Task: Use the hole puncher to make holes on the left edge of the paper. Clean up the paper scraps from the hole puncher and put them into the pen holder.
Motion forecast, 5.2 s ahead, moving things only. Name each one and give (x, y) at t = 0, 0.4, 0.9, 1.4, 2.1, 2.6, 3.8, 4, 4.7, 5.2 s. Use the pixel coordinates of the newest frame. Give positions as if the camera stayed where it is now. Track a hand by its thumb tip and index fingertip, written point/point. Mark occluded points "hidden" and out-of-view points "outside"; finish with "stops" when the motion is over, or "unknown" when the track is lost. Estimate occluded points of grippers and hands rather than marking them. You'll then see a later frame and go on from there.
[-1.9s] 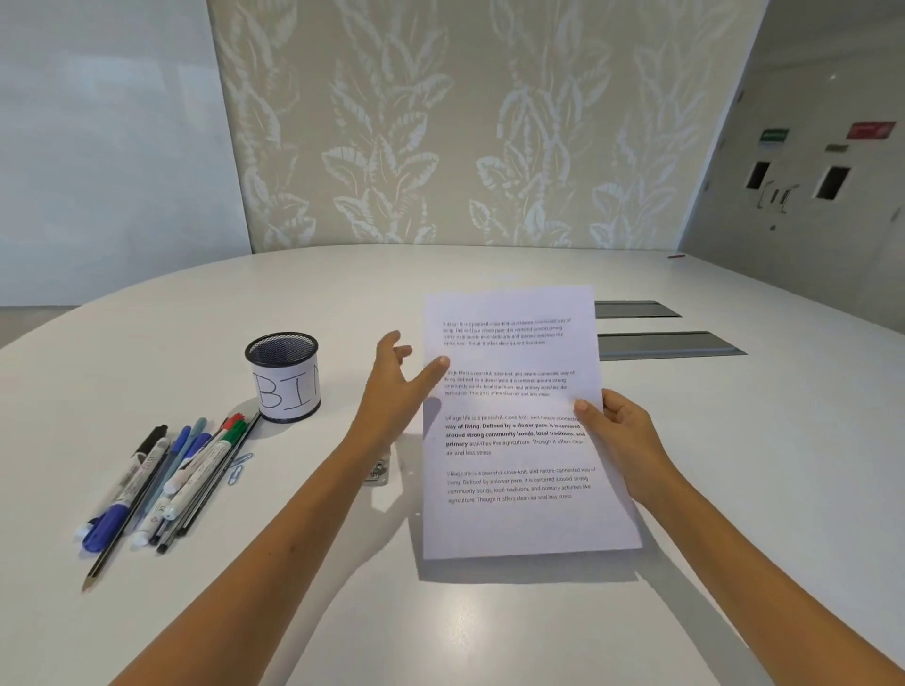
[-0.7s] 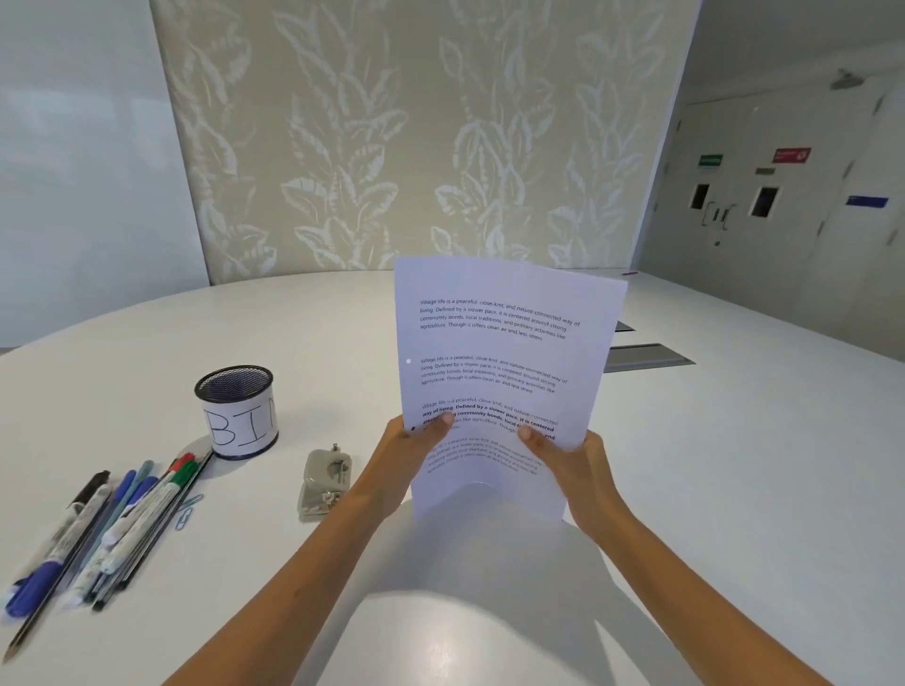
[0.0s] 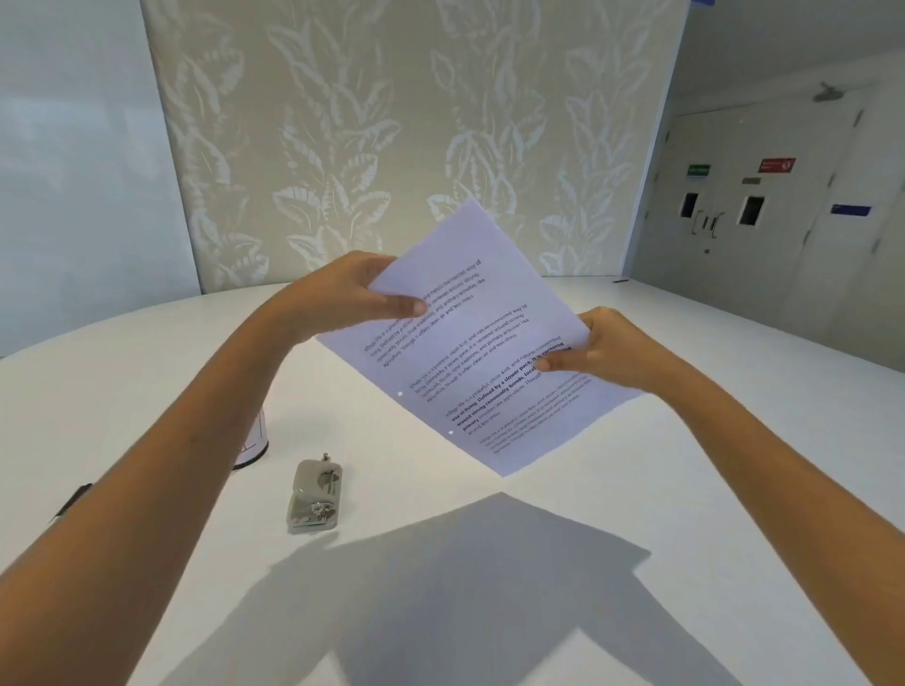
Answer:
printed white paper: (478, 344) (488, 343) (500, 354) (498, 409) (500, 389) (551, 366) (525, 460) (528, 459) (537, 459) (525, 458)
left hand: (431, 308)/(434, 291) (423, 325)/(426, 321) (415, 357)/(421, 346) (432, 412)/(430, 400) (434, 369)/(426, 370) (411, 297)/(377, 240) (473, 458)/(458, 453) (477, 458)/(458, 457) (477, 449)/(460, 465) (469, 465)/(470, 462)
right hand: (538, 365)/(543, 359) (588, 342)/(590, 333) (584, 355)/(581, 333) (558, 424)/(565, 411) (618, 365)/(660, 323) (630, 336)/(630, 345) (587, 456)/(588, 447) (589, 457)/(590, 456) (598, 447)/(600, 447) (548, 420)/(551, 410)

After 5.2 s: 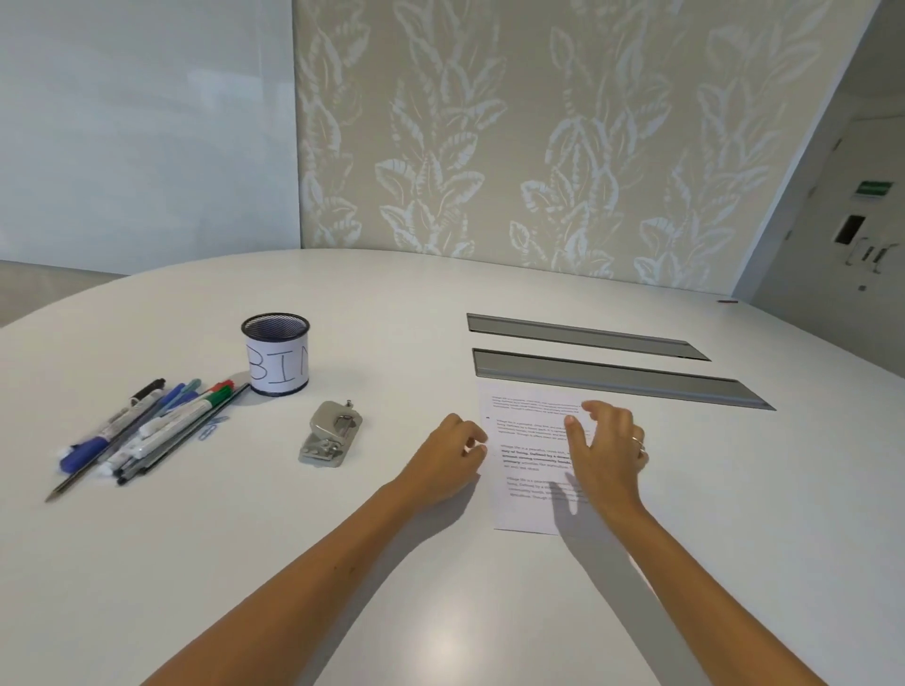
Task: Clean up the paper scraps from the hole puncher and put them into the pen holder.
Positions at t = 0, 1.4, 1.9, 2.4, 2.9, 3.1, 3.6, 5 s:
gray hole puncher: (331, 433) (312, 395) (319, 417) (315, 382) (317, 400) (321, 410) (318, 413) (319, 405)
left hand: (478, 443)/(482, 442) (295, 380)/(299, 384) (315, 400)/(297, 414) (299, 374)/(310, 378) (310, 407)/(323, 406) (298, 380)/(328, 410) (296, 404)/(323, 410) (308, 411)/(308, 380)
right hand: (574, 419)/(582, 410) (376, 449)/(381, 445) (369, 447)/(366, 448) (352, 383)/(354, 374) (332, 375)/(329, 376) (333, 380)/(333, 378) (321, 377)/(324, 372) (318, 439)/(323, 428)

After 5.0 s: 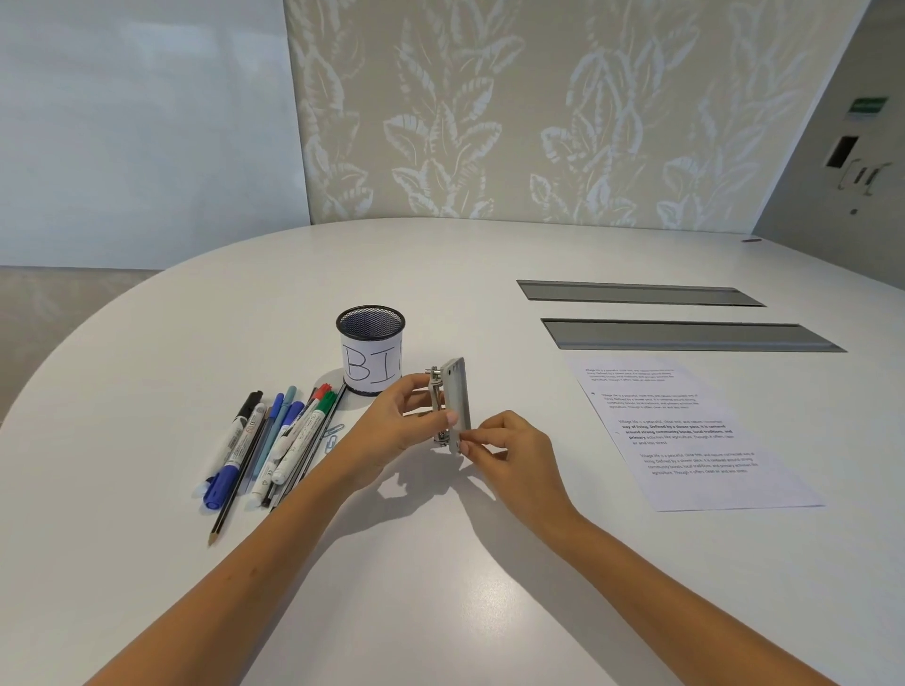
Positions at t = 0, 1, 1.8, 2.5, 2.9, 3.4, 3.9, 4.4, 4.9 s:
gray hole puncher: (451, 405) (430, 399) (437, 391) (430, 392) (397, 378) (407, 406) (404, 431) (383, 439) (384, 438)
left hand: (457, 416)/(446, 382) (435, 406)/(422, 371) (455, 409)/(436, 371) (429, 389)/(432, 376) (387, 372)/(424, 358) (427, 406)/(409, 386) (405, 405)/(402, 405) (385, 407)/(381, 410) (388, 406)/(382, 411)
right hand: (463, 442)/(460, 429) (467, 442)/(463, 443) (501, 427)/(496, 431) (503, 429)/(498, 431) (503, 431)/(498, 432) (458, 413)/(450, 416) (430, 435)/(420, 425) (410, 439)/(407, 434) (423, 425)/(423, 422)

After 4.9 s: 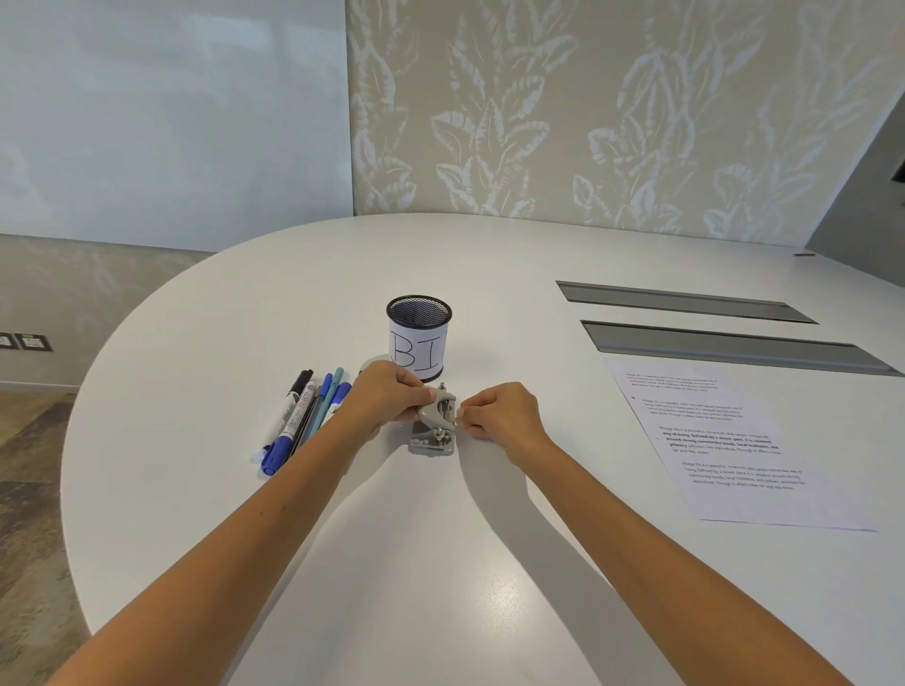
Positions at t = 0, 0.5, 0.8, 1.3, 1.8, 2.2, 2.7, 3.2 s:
tiny paper scraps: hidden hidden hidden hidden hidden (517, 425) (489, 330) (420, 294)
left hand: (434, 393)/(427, 398) (484, 436)/(494, 431) (487, 486)/(498, 468) (483, 489)/(499, 465) (479, 489)/(498, 466) (480, 489)/(499, 466) (479, 490)/(498, 468) (472, 488)/(492, 472)
right hand: (465, 414)/(466, 411) (537, 410)/(523, 402) (520, 413)/(497, 400) (538, 429)/(514, 428) (516, 438)/(500, 441) (525, 424)/(517, 419) (494, 333)/(491, 326) (429, 294)/(421, 294)

